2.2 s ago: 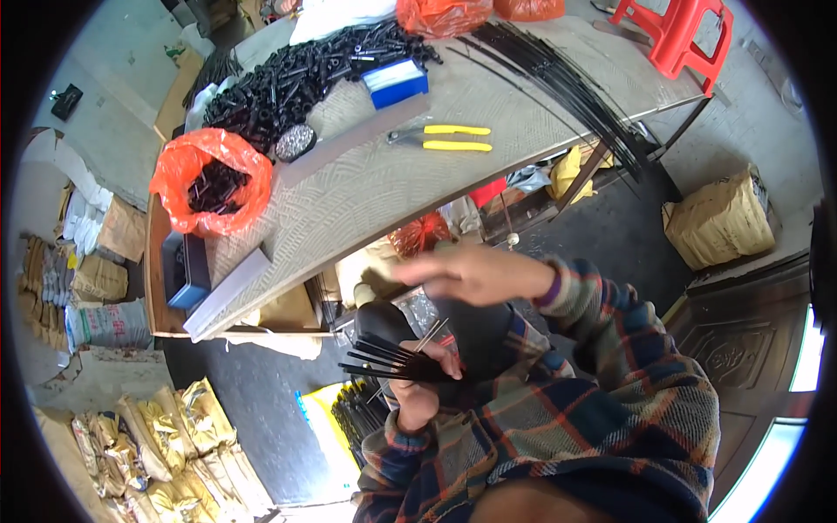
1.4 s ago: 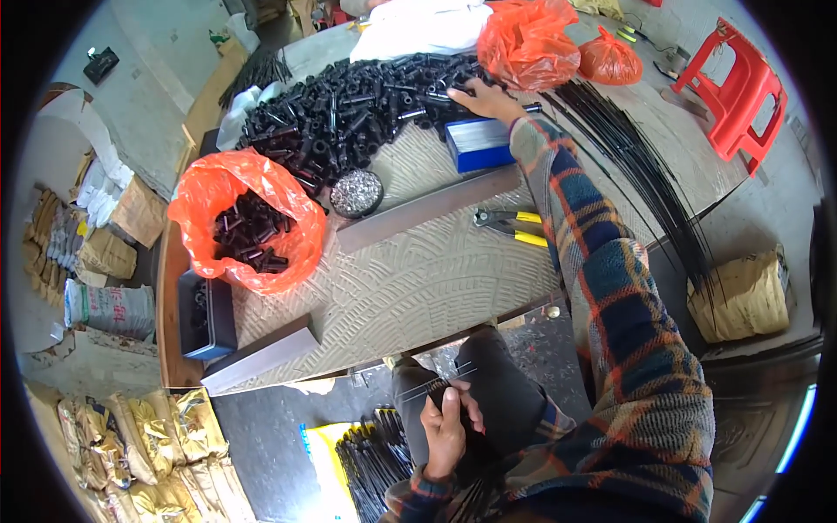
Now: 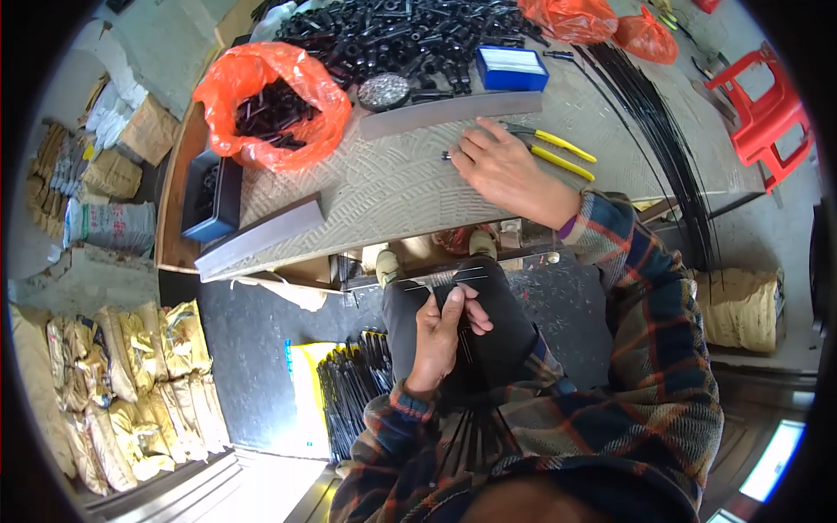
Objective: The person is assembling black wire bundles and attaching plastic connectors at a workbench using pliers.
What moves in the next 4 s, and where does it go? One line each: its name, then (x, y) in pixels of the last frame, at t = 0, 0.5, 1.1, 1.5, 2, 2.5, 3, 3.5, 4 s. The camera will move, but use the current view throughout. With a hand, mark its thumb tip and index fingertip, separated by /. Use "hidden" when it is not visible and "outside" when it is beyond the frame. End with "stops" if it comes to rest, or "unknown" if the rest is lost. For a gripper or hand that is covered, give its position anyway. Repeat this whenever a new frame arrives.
bundle of black wire ribs: (466, 350) (459, 341) (466, 371) (495, 391) (505, 405) (502, 402) stops
long black plastic connector: (447, 156) (456, 192) (467, 251) (507, 244) (497, 268) (492, 281) (492, 281) (492, 286) (495, 288)
short black plastic connector: hidden hidden (435, 279) (473, 279) (473, 312) (474, 324) stops
left hand: (450, 291)/(466, 296) (452, 293)/(468, 298) (426, 303)/(447, 296) (469, 329)/(472, 323) (485, 352)/(469, 320) (482, 345)/(466, 324) (480, 341)/(459, 321) (479, 350)/(463, 331) (478, 351)/(459, 331)
right hand: (465, 170)/(445, 154) (307, 118)/(310, 116) (437, 277)/(422, 267) (472, 280)/(461, 271) (466, 306)/(466, 293) (459, 319)/(470, 302) (459, 322)/(469, 304) (463, 329)/(469, 307) (465, 332)/(470, 306)

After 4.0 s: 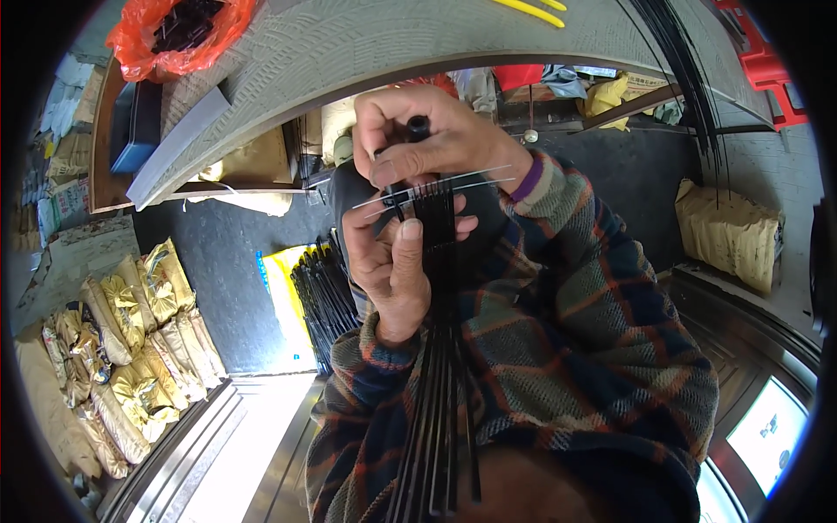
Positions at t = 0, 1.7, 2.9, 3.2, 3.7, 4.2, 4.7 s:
bundle of black wire ribs: (442, 294) (445, 315) (437, 309) (440, 311) (440, 304) (432, 303) (433, 301)
long black plastic connector: (418, 128) (450, 168) (430, 248) (430, 251) (433, 239) (424, 242) (405, 203)
short black plastic connector: (392, 191) (407, 210) (325, 236) (330, 227) (329, 241) (317, 239) (351, 209)
left hand: (408, 223)/(382, 196) (413, 247)/(383, 216) (344, 265)/(331, 237) (344, 272)/(334, 240) (353, 274)/(333, 242) (329, 269)/(332, 244) (358, 247)/(351, 198)
right hand: (373, 192)/(387, 158) (386, 214)/(404, 185) (380, 270)/(381, 249) (377, 272)/(378, 249) (379, 272)/(379, 254) (376, 274)/(378, 257) (413, 218)/(404, 195)

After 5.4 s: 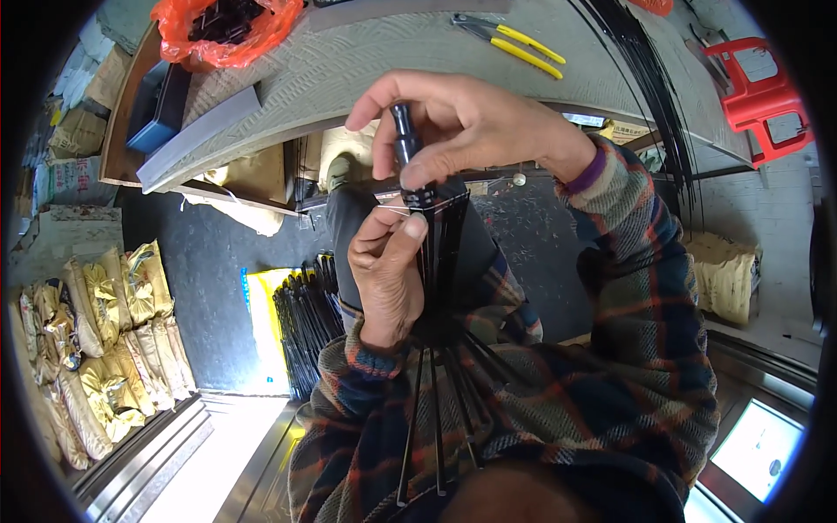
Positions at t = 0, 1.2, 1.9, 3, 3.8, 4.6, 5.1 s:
bundle of black wire ribs: (441, 307) (437, 311) (434, 315) (431, 298) (410, 285) (272, 262) (269, 284)
long black plastic connector: (407, 137) (373, 149) (374, 155) (302, 189) (335, 157) (247, 214) (239, 241)
short black plastic connector: (418, 197) (390, 198) (386, 205) (335, 229) (367, 208) (294, 237) (286, 252)
left hand: (417, 221)/(410, 204) (392, 219)/(384, 186) (388, 222)/(379, 191) (337, 248)/(351, 200) (309, 284)/(345, 195) (286, 259)/(275, 230) (284, 263)/(278, 235)
right hand: (399, 178)/(362, 141) (367, 164)/(338, 137) (364, 178)/(355, 132) (367, 245)/(365, 243) (374, 229)/(367, 222) (321, 252)/(326, 237) (307, 271)/(311, 237)

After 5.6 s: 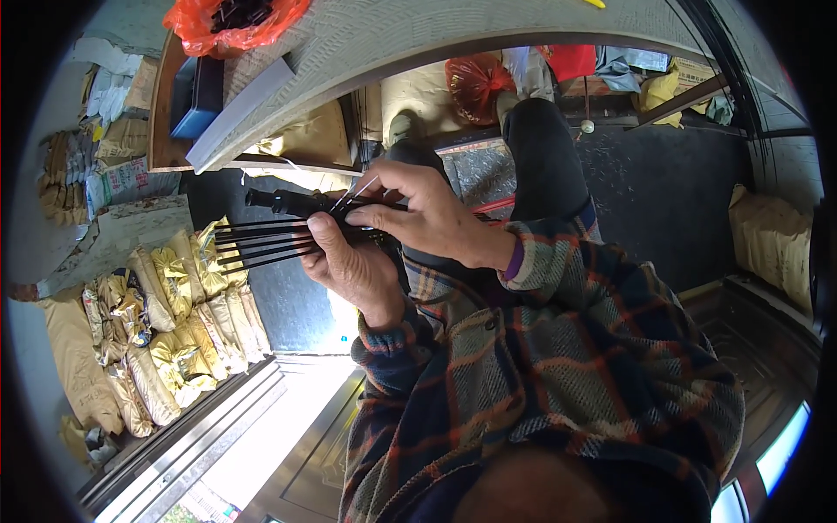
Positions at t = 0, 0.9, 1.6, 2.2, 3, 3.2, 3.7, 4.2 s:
bundle of black wire ribs: (307, 237) (305, 238) (310, 272) (315, 276) (393, 195) (381, 216) (385, 256) (394, 249)
yellow-handled pliers: (595, 3) (595, 3) (595, 3) outside outside outside (493, 166) (470, 146)
long black plastic connector: (279, 201) (282, 216) (290, 258) (297, 266) (409, 174) (399, 199) (407, 243) (419, 235)
short black plastic connector: (324, 208) (332, 217) (336, 250) (345, 253) hidden hidden hidden hidden
left hand: (311, 222)/(316, 200) (305, 238)/(331, 196) (316, 289)/(352, 225) (331, 292)/(358, 227) (458, 176)/(443, 174) (454, 191)/(435, 190) (450, 235)/(430, 223) (458, 231)/(443, 211)
right hand: (355, 223)/(359, 200) (355, 230)/(361, 214) (373, 267)/(379, 238) (376, 256)/(379, 217) outside outside (529, 128)/(502, 112) (515, 99)/(490, 89)

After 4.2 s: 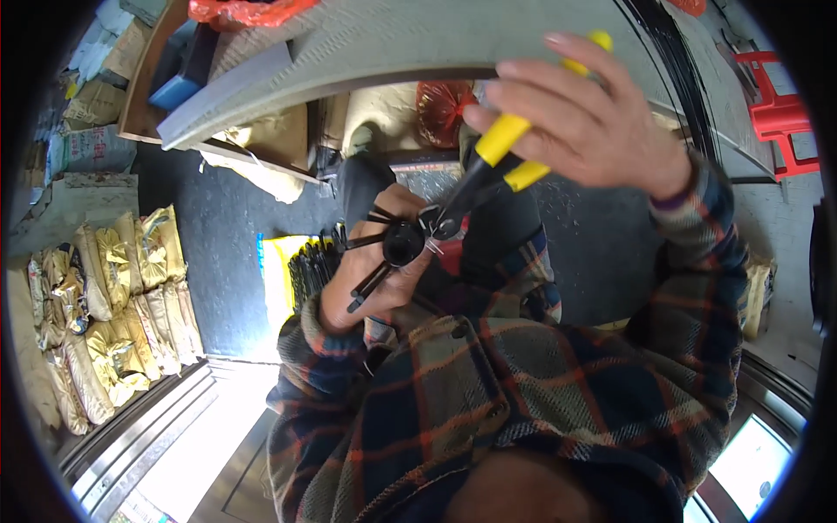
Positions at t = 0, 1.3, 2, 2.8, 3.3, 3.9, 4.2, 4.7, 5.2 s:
bundle of black wire ribs: (377, 255) (394, 243) (364, 315) (362, 271) (320, 258) (303, 250) (312, 287) (307, 280) (308, 255)
yellow-handled pliers: (494, 167) (507, 207) (513, 274) (484, 210) (476, 140) (474, 177) (501, 231) (493, 229) (453, 185)
long black plastic connector: (403, 243) (416, 224) (398, 291) (382, 243) (301, 244) (289, 232) (312, 294) (303, 273) (306, 232)
short black plastic connector: hidden hidden hidden hidden (348, 235) (338, 231) (358, 263) (350, 254) (347, 227)
left hand: (440, 244)/(430, 223) (430, 229)/(423, 205) (449, 316)/(462, 248) (454, 267)/(425, 203) (389, 230)/(332, 150) (383, 218)/(321, 153) (408, 297)/(378, 183) (380, 303)/(388, 220) (385, 239)/(375, 196)
right hand: (519, 132)/(507, 120) (550, 195)/(554, 192) (554, 313)/(512, 259) (518, 221)/(506, 197) (473, 160)/(446, 133) (455, 206)/(438, 179) (502, 251)/(488, 223) (514, 265)/(460, 240) (494, 191)/(473, 175)

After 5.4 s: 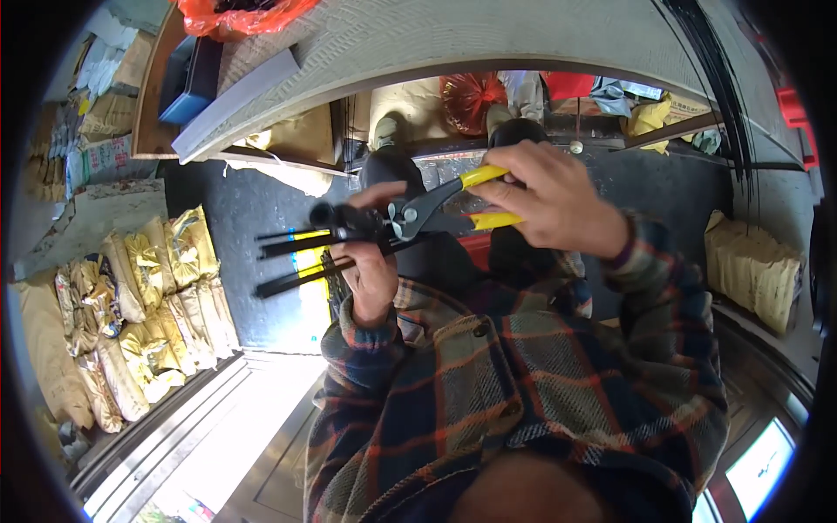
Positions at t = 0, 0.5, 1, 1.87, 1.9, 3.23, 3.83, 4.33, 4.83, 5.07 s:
bundle of black wire ribs: (327, 259) (298, 195) (308, 240) (356, 218) (351, 217) (336, 292) (330, 278) (328, 277) (329, 281) (323, 273)
yellow-handled pliers: (460, 204) (429, 253) (443, 204) outside outside (440, 173) (454, 192) (471, 193) (463, 192) (453, 201)
long black plastic connector: (337, 218) (330, 160) (302, 202) (378, 191) (373, 190) (354, 248) (329, 239) (332, 237) (334, 235) (326, 228)
short black plastic connector: (370, 228) (360, 194) (338, 216) hidden hidden (383, 257) (370, 248) (371, 247) (362, 244) (357, 239)
left hand: (345, 231)/(390, 187) (308, 207)/(391, 185) (301, 245)/(372, 196) (354, 200)/(395, 168) (353, 202)/(396, 169) (357, 284)/(402, 227) (342, 269)/(389, 205) (345, 274)/(388, 211) (349, 277)/(388, 206) (343, 262)/(386, 198)
right hand: (510, 208)/(487, 190) (471, 271)/(453, 276) (472, 226)/(442, 181) outside outside (412, 271)/(403, 235) (439, 233)/(441, 202) (498, 175)/(485, 152) (510, 174)/(489, 141) (492, 192)/(474, 170)

